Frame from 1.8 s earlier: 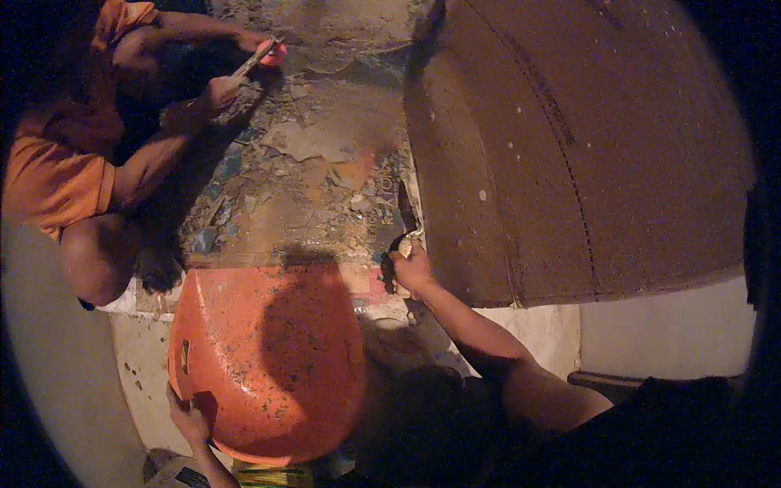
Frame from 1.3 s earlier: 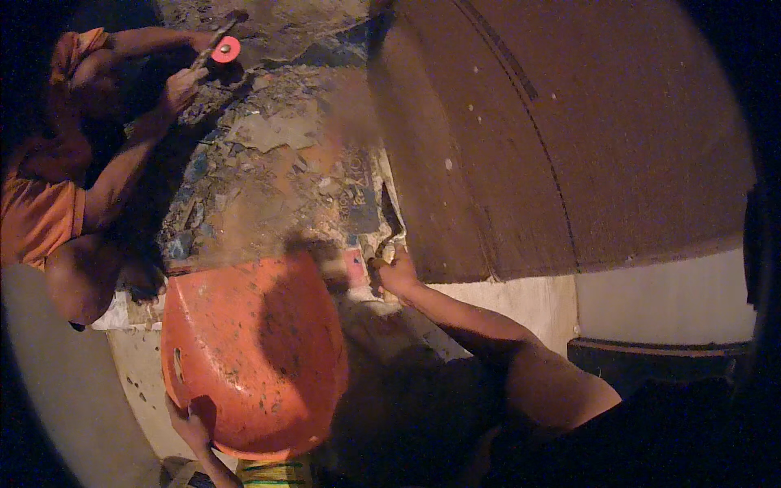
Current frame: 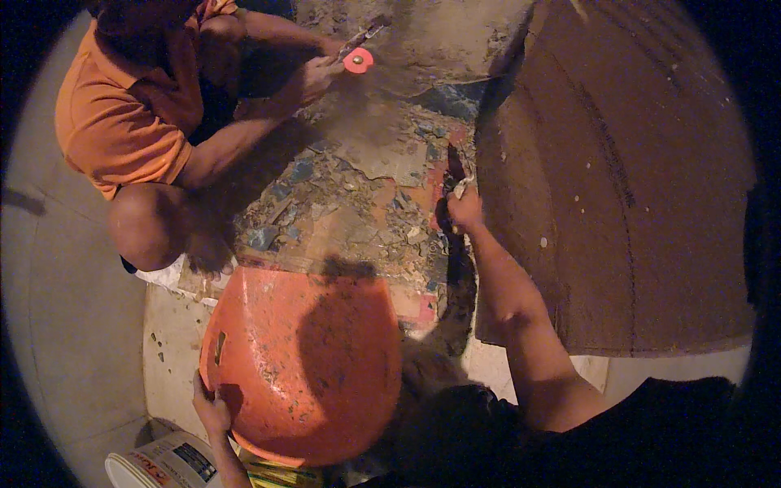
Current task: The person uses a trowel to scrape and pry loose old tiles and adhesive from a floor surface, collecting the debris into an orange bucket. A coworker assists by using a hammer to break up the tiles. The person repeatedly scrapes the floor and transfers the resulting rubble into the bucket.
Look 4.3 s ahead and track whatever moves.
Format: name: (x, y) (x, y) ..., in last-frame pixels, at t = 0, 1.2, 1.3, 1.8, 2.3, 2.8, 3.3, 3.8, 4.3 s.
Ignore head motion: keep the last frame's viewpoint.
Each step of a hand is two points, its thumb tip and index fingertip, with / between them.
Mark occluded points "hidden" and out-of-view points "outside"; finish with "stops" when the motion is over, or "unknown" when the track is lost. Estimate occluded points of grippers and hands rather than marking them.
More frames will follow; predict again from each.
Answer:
orange plastic scoop bucket: (300, 365) (308, 363) (308, 364) (309, 362) stops
metal trowel with wooden handle: (460, 178) (384, 167) (410, 154) (438, 168) (438, 152) (419, 175) (418, 175) (420, 189) (420, 189)
broken tile shard: hidden hidden hidden hidden (409, 185) (409, 185) (409, 185) (402, 196) (337, 287)
pile of tile and mortar rubble: (348, 201) (366, 205) (360, 204) (342, 201) stops
right hand: (450, 193)/(463, 189) (416, 198)/(409, 178) (428, 185)/(428, 164) (451, 204)/(457, 191) (451, 181)/(458, 176) (438, 195)/(442, 171) (416, 191)/(418, 184) (407, 196)/(409, 186) (353, 285)/(348, 282)

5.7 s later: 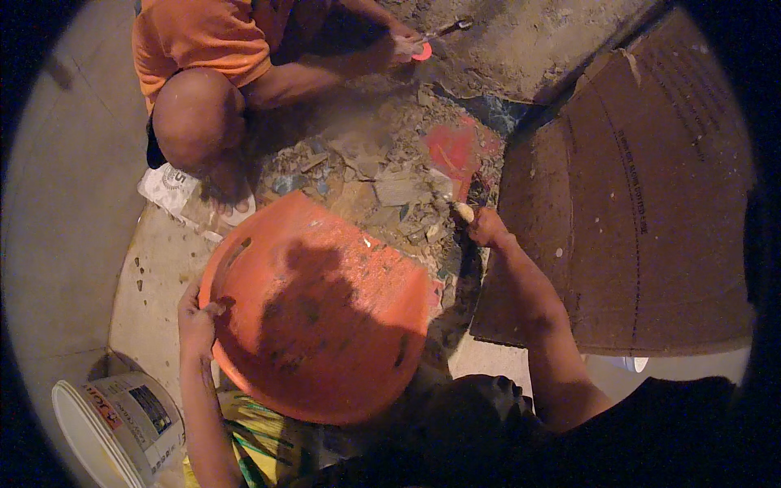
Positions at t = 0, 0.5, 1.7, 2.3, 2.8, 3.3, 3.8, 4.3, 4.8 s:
orange plastic scoop bucket: (315, 309) (319, 316) (300, 323) (298, 325) (297, 325) (296, 323) (294, 320) (292, 306) (289, 273)
metal trowel with wooden handle: (449, 198) (409, 253) (397, 276) (390, 250) (379, 274) (485, 155) (456, 118) (428, 146) (426, 139)
pile of tile and mortar rubble: (381, 185) (366, 224) (338, 261) (326, 272) (314, 292) (327, 270) stops
left hand: (219, 313)/(219, 276) (228, 310)/(223, 277) (203, 307)/(203, 272) (199, 314)/(203, 288) (199, 319)/(197, 291) (201, 325)/(195, 291) (199, 328)/(190, 300) (203, 327)/(191, 300) (209, 295)/(205, 275)
right hand: (473, 232)/(473, 223) (429, 285)/(437, 265) (427, 306)/(433, 285) (423, 282)/(430, 269) (419, 300)/(426, 280) (483, 174)/(499, 172) (469, 151)/(471, 150) (453, 176)/(454, 159) (440, 172)/(441, 165)

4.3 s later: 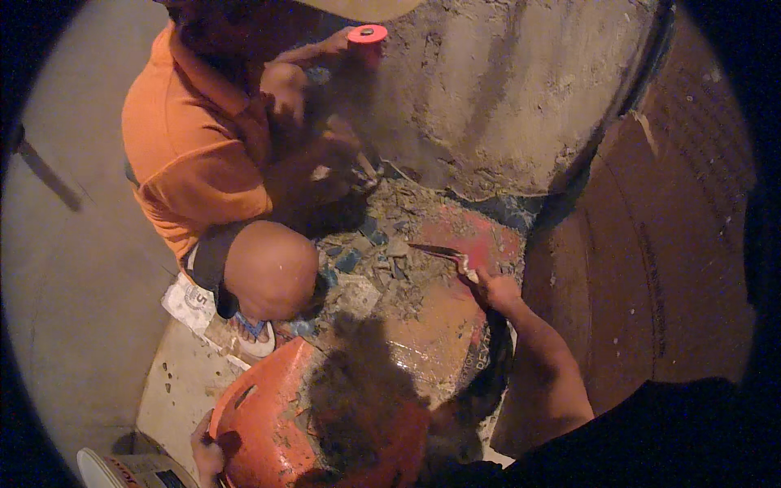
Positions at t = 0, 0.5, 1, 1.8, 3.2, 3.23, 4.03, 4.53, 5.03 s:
orange plastic scoop bucket: (317, 427) (313, 400) (286, 379) (299, 387) (328, 445) (331, 445) (326, 445) stops
metal trowel with wooden handle: (453, 259) (450, 251) (429, 318) (483, 317) (437, 344) (436, 348) (394, 413) (501, 277) (443, 257)
pile of tile and mortar rubble: (354, 384) (354, 384) (354, 384) (354, 384) (365, 378) (368, 378) (357, 403) stops
left hand: (231, 438)/(220, 413) (236, 413)/(234, 394) (234, 395)/(236, 379) (229, 400)/(233, 389) (228, 423)/(234, 416) (231, 422)/(236, 416) (231, 427)/(235, 420) (229, 430)/(232, 424) (227, 432)/(231, 426)
right hand: (481, 285)/(481, 267) (467, 283)/(468, 275) (451, 351)/(453, 332) (481, 338)/(489, 335) (454, 359)/(463, 348) (453, 362)/(459, 350) (431, 423)/(430, 402) (499, 293)/(510, 289) (461, 280)/(467, 266)

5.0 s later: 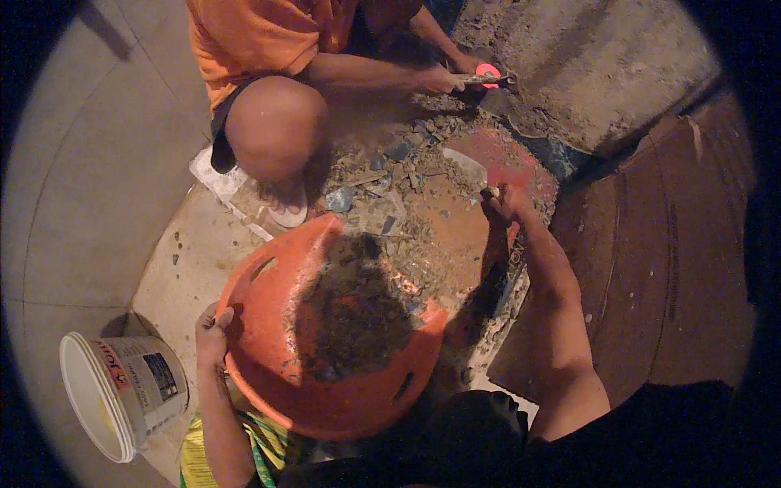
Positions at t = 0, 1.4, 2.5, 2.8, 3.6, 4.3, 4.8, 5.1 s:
metal trowel with wooden handle: (476, 177) (411, 257) (436, 139) (424, 148) (393, 150) (401, 126) (421, 204) (379, 152)
right hand: (488, 202)/(495, 191) (448, 276)/(453, 259) (455, 159)/(459, 149) (451, 171)/(452, 166) (417, 170)/(410, 161) (423, 151)/(418, 143) (461, 201)/(446, 196) (407, 164)/(398, 157)

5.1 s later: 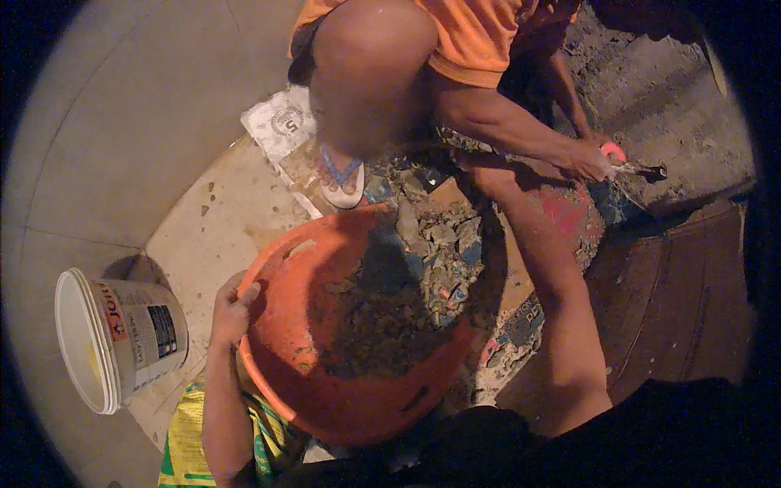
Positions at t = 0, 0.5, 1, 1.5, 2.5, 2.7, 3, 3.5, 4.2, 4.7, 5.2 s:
metal trowel with wooden handle: (449, 151) (487, 213) (460, 202) (537, 208) (424, 281) (507, 208) (495, 196) (440, 225) (523, 240) (449, 242) (440, 284)
pile of tile and mortar rubble: (406, 287) (407, 294) (406, 291) (410, 293) (396, 301) (390, 300) (390, 300) (393, 301) (386, 304) (385, 301) (375, 313)
right hand: (475, 172)/(467, 161) (532, 228)/(520, 213) (503, 222)/(492, 210) (545, 237)/(549, 227) (457, 317)/(459, 299) (517, 249)/(524, 230) (503, 226)/(505, 213) (477, 257)/(472, 236) (525, 275)/(531, 258) (476, 274)/(472, 253) (471, 314)/(476, 297)

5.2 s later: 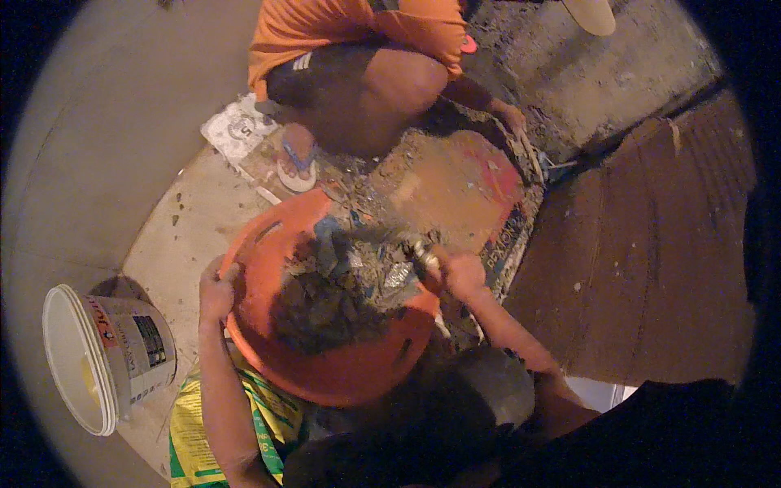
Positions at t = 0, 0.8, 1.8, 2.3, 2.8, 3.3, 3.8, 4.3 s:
orange plastic scoop bucket: (327, 300) (329, 298) (314, 302) (314, 304) (316, 306) (318, 303) (333, 293) (336, 282)
metal trowel with wooden handle: (398, 244) (416, 231) (489, 229) (493, 233) (493, 234) (494, 238) (497, 241) (498, 243)
left hand: (235, 266)/(238, 259) (234, 265)/(236, 258) (223, 269)/(225, 262) (221, 270)/(223, 263) (225, 268)/(229, 264) (217, 278)/(217, 269) (226, 279)/(216, 267) (413, 146)/(408, 133)
right hand: (432, 266)/(433, 250) (437, 268)/(436, 256) (468, 245)/(474, 249) (469, 253)/(477, 256) (468, 254)/(478, 257) (470, 259)/(478, 259) (467, 265)/(476, 263) (467, 267)/(479, 267)

